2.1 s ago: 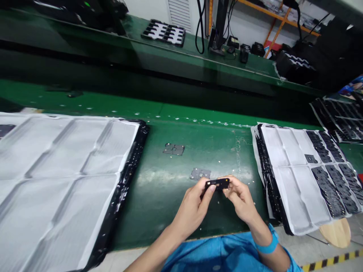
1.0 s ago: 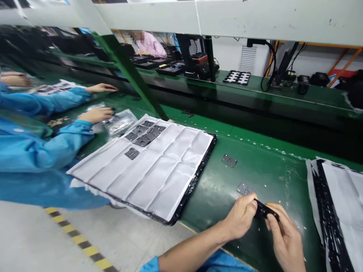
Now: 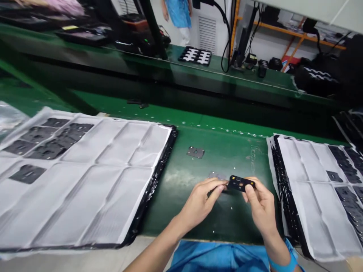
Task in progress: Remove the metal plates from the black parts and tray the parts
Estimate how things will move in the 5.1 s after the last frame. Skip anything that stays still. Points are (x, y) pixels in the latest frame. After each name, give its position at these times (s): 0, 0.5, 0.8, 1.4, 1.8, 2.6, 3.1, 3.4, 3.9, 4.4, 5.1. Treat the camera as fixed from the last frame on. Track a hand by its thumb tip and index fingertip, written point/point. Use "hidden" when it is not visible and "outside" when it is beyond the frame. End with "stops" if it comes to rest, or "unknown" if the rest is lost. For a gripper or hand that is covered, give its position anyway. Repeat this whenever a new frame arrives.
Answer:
black plastic part with metal plates: (241, 184) (236, 187) (237, 190) (235, 192) (235, 194) (233, 197) (232, 200) (228, 200) (228, 202) (195, 172) (195, 155)
left hand: (223, 187)/(230, 188) (230, 183)/(233, 186) (230, 185)/(234, 189) (226, 184)/(229, 190) (228, 187)/(230, 194) (228, 192)/(228, 197) (229, 194)/(230, 200) (222, 193)/(224, 200) (224, 195)/(226, 199) (193, 169)/(189, 166) (211, 182)/(213, 172)
right hand: (246, 184)/(240, 185) (242, 189)/(235, 192) (242, 191)/(235, 194) (242, 193)/(237, 190) (243, 191)/(238, 192) (243, 191)/(235, 194) (242, 190)/(237, 198) (238, 194)/(233, 200) (238, 193)/(233, 200) (225, 196)/(221, 197) (232, 190)/(227, 187)

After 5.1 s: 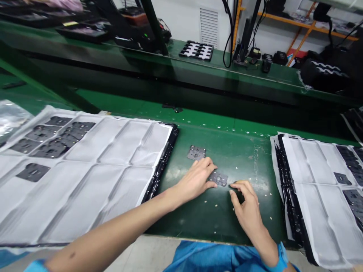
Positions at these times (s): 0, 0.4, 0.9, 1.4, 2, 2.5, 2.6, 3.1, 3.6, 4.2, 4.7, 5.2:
black plastic part with metal plates: (218, 178) (223, 177) (279, 183) (263, 185) (247, 194) (246, 195) (245, 195) (241, 191) (239, 190) (238, 190) (243, 184) (240, 187)
left hand: (213, 182)/(215, 172) (215, 179)/(220, 176) (224, 207)/(216, 181) (240, 186)/(243, 173) (238, 196)/(245, 199) (239, 198)/(244, 205) (238, 197)/(242, 205) (235, 192)/(238, 200) (232, 184)/(236, 195) (231, 183)/(236, 194) (234, 194)/(235, 202) (233, 180)/(237, 189)
right hand: (234, 191)/(230, 188) (226, 182)/(221, 176) (272, 184)/(271, 185) (255, 189)/(252, 192) (255, 192)/(245, 190) (253, 190)/(243, 195) (252, 190)/(242, 195) (248, 197)/(240, 189) (246, 192)/(239, 195) (247, 193)/(239, 195) (250, 187)/(245, 192) (248, 191)/(241, 193)

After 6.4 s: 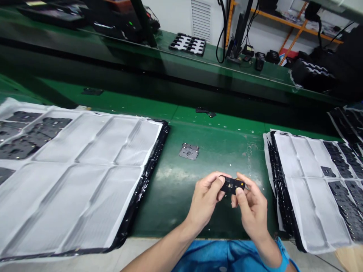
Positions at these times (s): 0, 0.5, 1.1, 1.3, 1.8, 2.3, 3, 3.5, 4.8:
black plastic part with metal plates: (231, 185) (232, 188) (234, 191) (232, 191) (230, 192) (226, 192) (189, 155) stops
black plastic part with metal plates: (202, 110) (202, 110) (202, 110) (202, 110) (202, 110) (202, 110) (202, 110) (222, 103) (287, 188)
left hand: (224, 177)/(230, 182) (230, 184)/(232, 185) (229, 187)/(235, 188) (227, 188)/(233, 188) (226, 189)/(229, 190) (220, 190)/(223, 190) (185, 143)/(186, 142) (225, 115)/(222, 111) (229, 186)/(224, 162)
right hand: (239, 189)/(235, 179) (243, 183)/(236, 184) (244, 182)/(236, 186) (242, 183)/(234, 186) (239, 185)/(230, 189) (232, 184)/(226, 189) (240, 196)/(227, 188) (244, 195)/(235, 189) (278, 187)/(276, 183)

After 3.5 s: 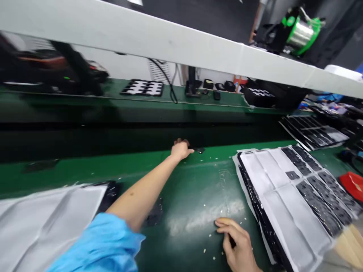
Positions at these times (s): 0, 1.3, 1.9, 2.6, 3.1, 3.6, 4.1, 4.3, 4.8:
black plastic part with metal plates: (183, 142) (254, 220) (276, 223) (272, 227) (263, 229) (241, 243) (213, 250) (207, 253) (204, 244)
left hand: (193, 149)/(190, 145) (211, 232)/(198, 205) (247, 234)/(248, 208) outside/(258, 246) outside/(226, 236) (218, 246)/(225, 233) (211, 247)/(217, 271) (209, 253)/outside (206, 249)/outside
right hand: (228, 239)/(215, 236) (257, 214)/(255, 208) (276, 220)/(275, 213) (273, 221)/(270, 206) (264, 221)/(260, 218) (244, 232)/(242, 233) (232, 231)/(225, 224) (223, 232)/(215, 234) (220, 230)/(214, 234)

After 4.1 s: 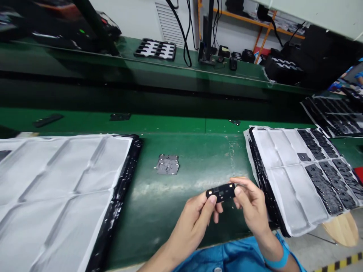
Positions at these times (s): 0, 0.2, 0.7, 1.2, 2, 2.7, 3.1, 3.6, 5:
left hand: (216, 196)/(219, 214) (214, 200)/(217, 218) (212, 197)/(214, 213) (213, 197)/(213, 214) (213, 189)/(214, 208) (208, 183)/(217, 192) (208, 185)/(216, 193) (211, 188)/(219, 193) (211, 183)/(217, 189)
right hand: (236, 189)/(230, 182) (228, 188)/(220, 189) (225, 186)/(219, 188) (225, 186)/(219, 188) (234, 193)/(223, 185) (225, 193)/(220, 201) (225, 193)/(220, 203) (226, 192)/(222, 203) (225, 191)/(222, 204)

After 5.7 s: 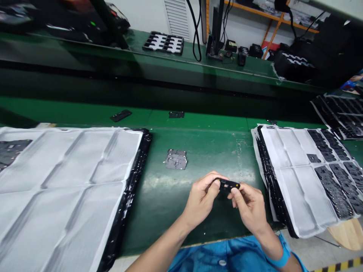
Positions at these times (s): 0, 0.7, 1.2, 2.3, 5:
black plastic part with metal plates: (227, 185) (227, 188) (227, 191) (228, 197) hidden
left hand: (220, 180)/(229, 184) (222, 183)/(229, 188) (218, 183)/(226, 192) (222, 193)/(228, 197) (293, 127)/(292, 123)
right hand: (233, 189)/(231, 202) (234, 190)/(232, 204) (233, 194)/(228, 186) (236, 188)/(229, 197) unknown

